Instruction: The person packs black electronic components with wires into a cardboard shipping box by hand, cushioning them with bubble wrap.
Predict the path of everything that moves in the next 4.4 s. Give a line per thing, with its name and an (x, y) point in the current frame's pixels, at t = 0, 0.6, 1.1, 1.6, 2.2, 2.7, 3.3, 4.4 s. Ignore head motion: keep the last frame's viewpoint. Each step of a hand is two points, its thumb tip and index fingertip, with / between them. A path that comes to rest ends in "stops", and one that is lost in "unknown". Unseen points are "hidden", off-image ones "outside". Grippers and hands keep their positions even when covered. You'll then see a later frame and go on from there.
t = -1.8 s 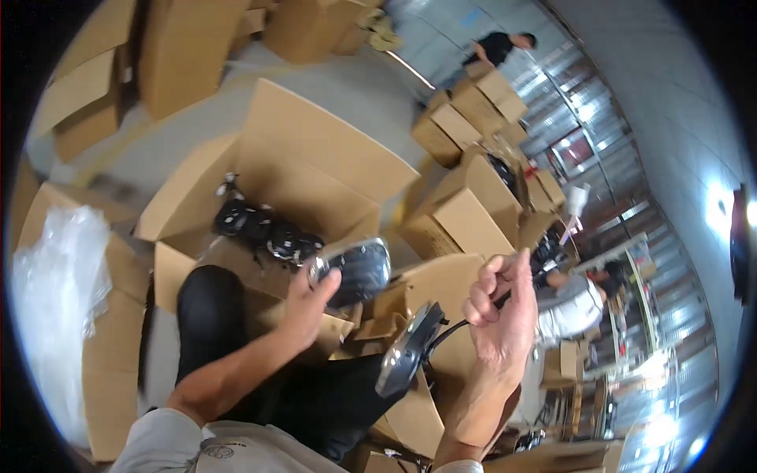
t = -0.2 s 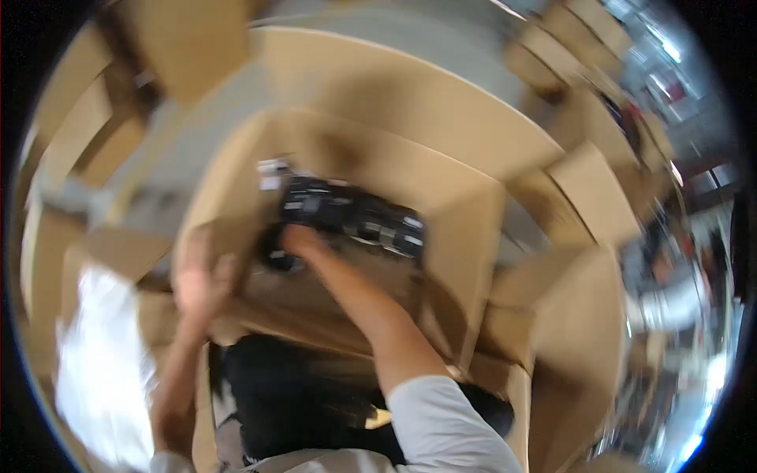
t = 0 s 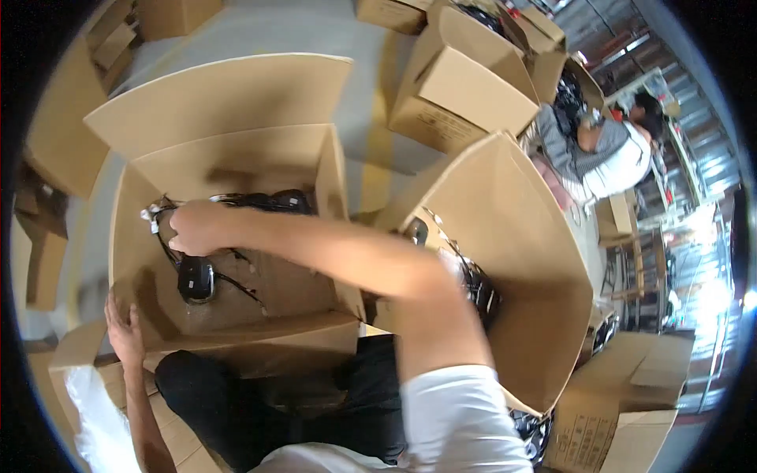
black wired component: hidden (484, 300) (507, 303) (622, 378) (330, 402) (260, 359) (232, 247) (244, 268)
black wired component: hidden hidden (483, 285) (497, 368) (332, 352) hidden hidden hidden
left hand: (133, 305)/(115, 287) (113, 305)/(95, 289) (132, 291)/(111, 270) (464, 350)/(472, 290) (276, 308)/(326, 291) (220, 335)/(241, 316) (125, 259)/(119, 228) (123, 303)/(117, 299)
right hand: (182, 250)/(195, 241) (464, 303)/(479, 299) (535, 269)/(531, 278) unknown

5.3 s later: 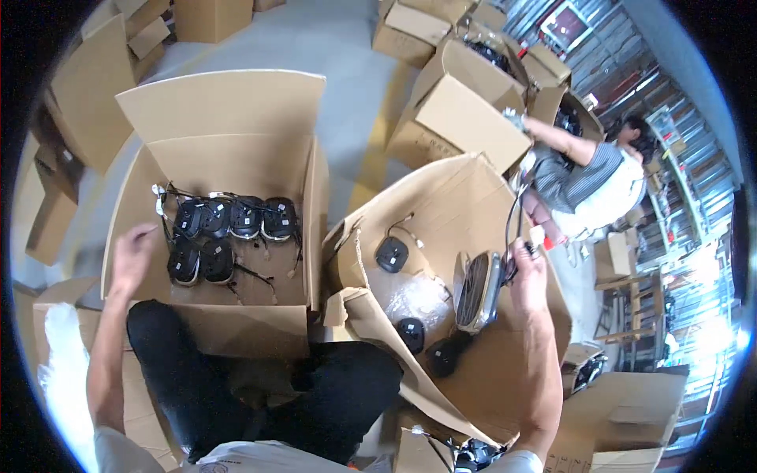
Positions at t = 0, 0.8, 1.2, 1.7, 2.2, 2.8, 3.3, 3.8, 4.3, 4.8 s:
black wired component: (480, 291) (146, 331) (158, 305) (207, 188) (281, 262) (251, 259) stops
black wired component: (462, 287) (212, 278) (193, 273) hidden hidden hidden hidden hidden hidden hidden
black wired component: (409, 335) (409, 335) (409, 335) (409, 335) (409, 335) (409, 335) (395, 346) (409, 366) (442, 359) (451, 262)
black wired component: (442, 358) (442, 358) (442, 358) (442, 358) (442, 358) (442, 358) (442, 358) (442, 358) (439, 329) (432, 275)
left hand: (154, 240)/(156, 234) (204, 278)/(202, 256) (204, 281)/(203, 240) (141, 206)/(143, 192) (142, 274)/(139, 268) (117, 272)/(118, 280) (111, 268)/(114, 282) (110, 273)/(113, 284) (141, 272)/(139, 283) (183, 240)/(186, 235)
right hand: (516, 243)/(511, 261) (138, 50)/(186, 104) (78, 222)/(94, 165) (204, 179)/(225, 178) (275, 256)/(290, 253) (468, 233)/(456, 242) (397, 345)/(410, 344) (409, 368)/(415, 365) (379, 327)/(384, 328) (478, 260)/(459, 253)

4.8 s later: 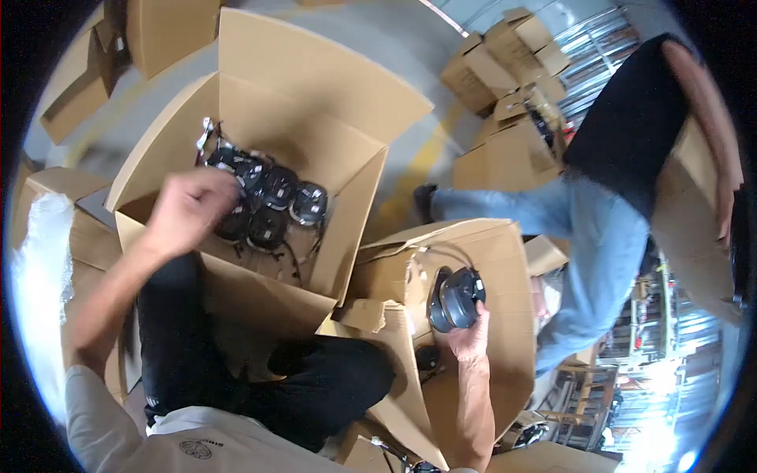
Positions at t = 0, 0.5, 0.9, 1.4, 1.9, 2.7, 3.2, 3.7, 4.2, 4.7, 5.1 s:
black wired component: (460, 297) (370, 320) (168, 237) (219, 144) (310, 255) (295, 241) stops
black wired component: (439, 303) (235, 223) (165, 200) (196, 159) hidden hidden hidden hidden hidden hidden hidden
black wired component: (431, 350) (431, 350) (431, 350) (431, 350) (431, 350) (431, 350) (431, 350) (397, 368) (371, 408) (410, 396) (450, 390)
black wired component: hidden hidden hidden hidden hidden (446, 346) (446, 346) (446, 346) (397, 366) (472, 336) (463, 289)
large torn cardboard box: (444, 331) (444, 331) (444, 331) (444, 331) (444, 331) (444, 331) (465, 314) (439, 283) stops
left hand: (227, 193)/(232, 189) (263, 243)/(277, 210) (187, 255)/(197, 194) (195, 157)/(202, 139) (165, 205)/(160, 185) (127, 191)/(125, 198) (122, 183)/(119, 193) (114, 179)/(109, 185) (120, 183)/(116, 187) (174, 182)/(176, 181) (417, 303)/(465, 292)
right hand: (482, 302)/(465, 290) (449, 329)/(415, 260) (242, 226)/(259, 199) (262, 133)/(271, 145) (317, 250)/(328, 257) (416, 348)/(420, 353) (320, 352)/(307, 351) (401, 354)/(412, 356) (351, 394)/(362, 392) (409, 360)/(411, 357) (484, 292)/(475, 293)

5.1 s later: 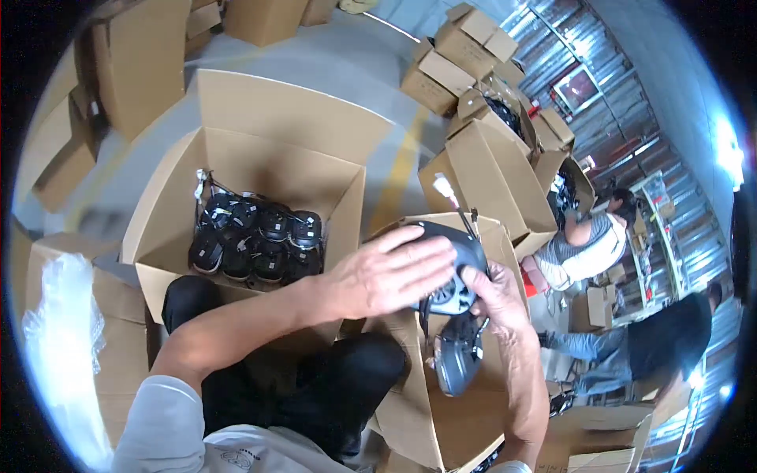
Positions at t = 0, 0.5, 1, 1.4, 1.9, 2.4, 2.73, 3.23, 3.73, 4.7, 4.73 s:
black wired component: (458, 355) (306, 221) (249, 211) (203, 225) (224, 175) (200, 283) (205, 294) (197, 289) stops
black wired component: (447, 267) (249, 222) (245, 201) hidden hidden hidden hidden hidden hidden hidden hidden
black wired component: (409, 286) (409, 286) (409, 286) (409, 286) (409, 286) (409, 286) (409, 286) (409, 286) (409, 286) (429, 303) (413, 296)
clear bubble wrap sheet: (403, 309) (403, 309) (403, 309) (403, 309) (403, 309) (403, 309) (403, 309) (403, 309) (403, 309) (309, 159) (276, 145)
left hand: (415, 287)/(450, 270) (266, 248)/(274, 232) (279, 246)/(230, 204) (210, 246)/(236, 205) (207, 226)/(213, 232) (162, 252)/(162, 242) (160, 251)/(161, 244) (136, 247)/(136, 248) (141, 244)/(139, 243) (319, 117)/(326, 89) (282, 107)/(289, 78)
right hand: (468, 269)/(464, 275) (413, 165)/(390, 173) (298, 196)/(279, 200) (230, 190)/(234, 157) (242, 183)/(261, 167) (202, 274)/(204, 283) (207, 300)/(226, 287) (197, 250)/(207, 244) (414, 309)/(423, 311) (446, 286)/(458, 285) (429, 283)/(441, 283)

